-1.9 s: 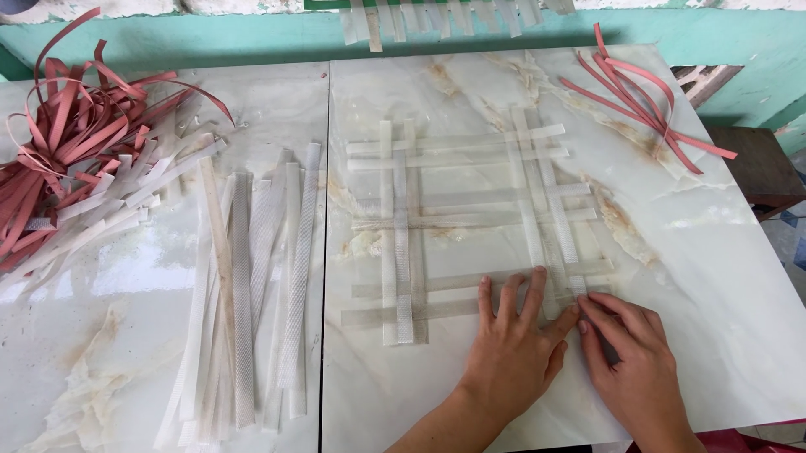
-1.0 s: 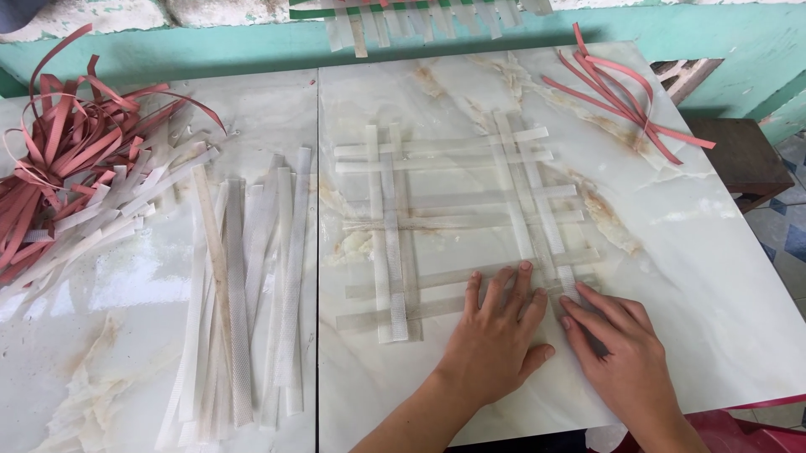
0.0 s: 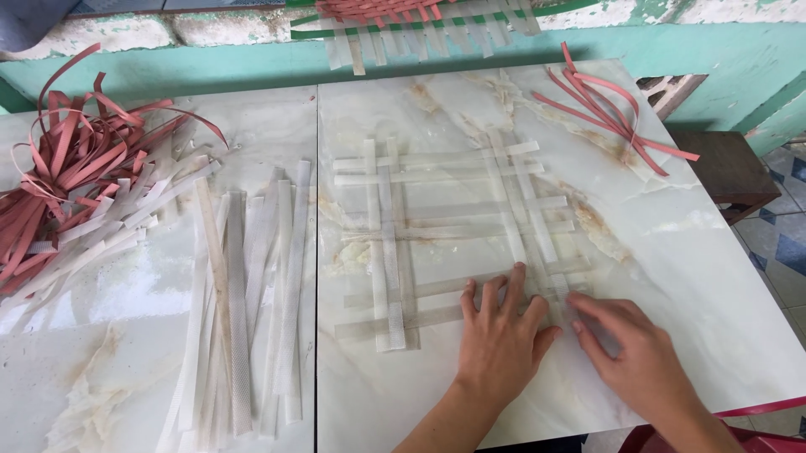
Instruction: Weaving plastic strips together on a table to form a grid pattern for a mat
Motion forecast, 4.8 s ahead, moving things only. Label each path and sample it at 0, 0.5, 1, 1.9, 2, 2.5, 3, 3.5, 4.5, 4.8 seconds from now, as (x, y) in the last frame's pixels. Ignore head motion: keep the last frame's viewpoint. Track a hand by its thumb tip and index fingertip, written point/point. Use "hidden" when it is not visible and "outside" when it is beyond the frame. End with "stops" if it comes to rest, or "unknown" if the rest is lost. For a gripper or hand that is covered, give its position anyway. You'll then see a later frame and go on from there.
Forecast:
left hand: (558, 329)/(535, 315) (551, 328)/(530, 313) (554, 329)/(533, 295) (451, 309)/(465, 298) (455, 306)/(473, 286) (457, 298)/(469, 282) (399, 285)/(413, 256) (399, 306)/(396, 270) (399, 315)/(402, 278) (401, 315)/(405, 275)
right hand: (578, 328)/(569, 298) (555, 242)/(564, 219) (591, 242)/(589, 222) (577, 300)/(584, 242) (575, 295)/(580, 243) (577, 287)/(580, 243) (586, 286)/(594, 241) (474, 298)/(464, 263) (467, 308)/(455, 281) (471, 310)/(454, 282)

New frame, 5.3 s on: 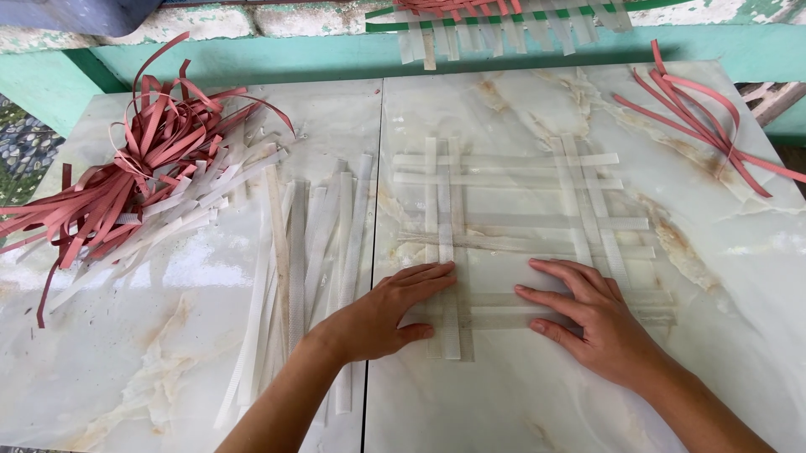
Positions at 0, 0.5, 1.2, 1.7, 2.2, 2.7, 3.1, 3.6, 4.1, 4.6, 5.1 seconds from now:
left hand: (429, 331)/(455, 277) (424, 318)/(452, 269) (431, 324)/(455, 265) (432, 254)/(433, 229) (434, 256)/(433, 245) (434, 254)/(433, 229) (421, 258)/(433, 229) (422, 257)/(430, 227) (421, 256)/(423, 225) (421, 255)/(423, 229) (442, 188)/(434, 165)
right hand: (535, 323)/(515, 292) (538, 320)/(516, 295) (540, 322)/(517, 296) (513, 252)/(503, 231) (519, 252)/(501, 238) (510, 253)/(512, 209) (515, 253)/(514, 216) (516, 253)/(517, 216) (517, 252)/(517, 219) (515, 252)/(517, 218) (512, 192)/(522, 158)

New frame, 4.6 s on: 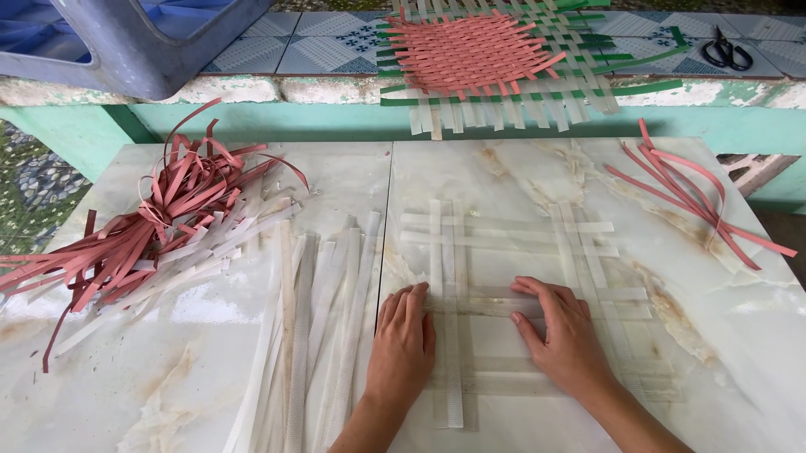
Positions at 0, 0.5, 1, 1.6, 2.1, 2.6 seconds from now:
left hand: (425, 316)/(427, 290) (446, 251)/(439, 228) (449, 245)/(433, 220) (448, 247)/(436, 232) (449, 246)/(438, 223) (447, 242)/(435, 225)
right hand: (516, 316)/(517, 283) (512, 258)/(521, 225) (511, 250)/(524, 220) (523, 254)/(515, 247) (518, 252)/(520, 224) (526, 249)/(524, 223)

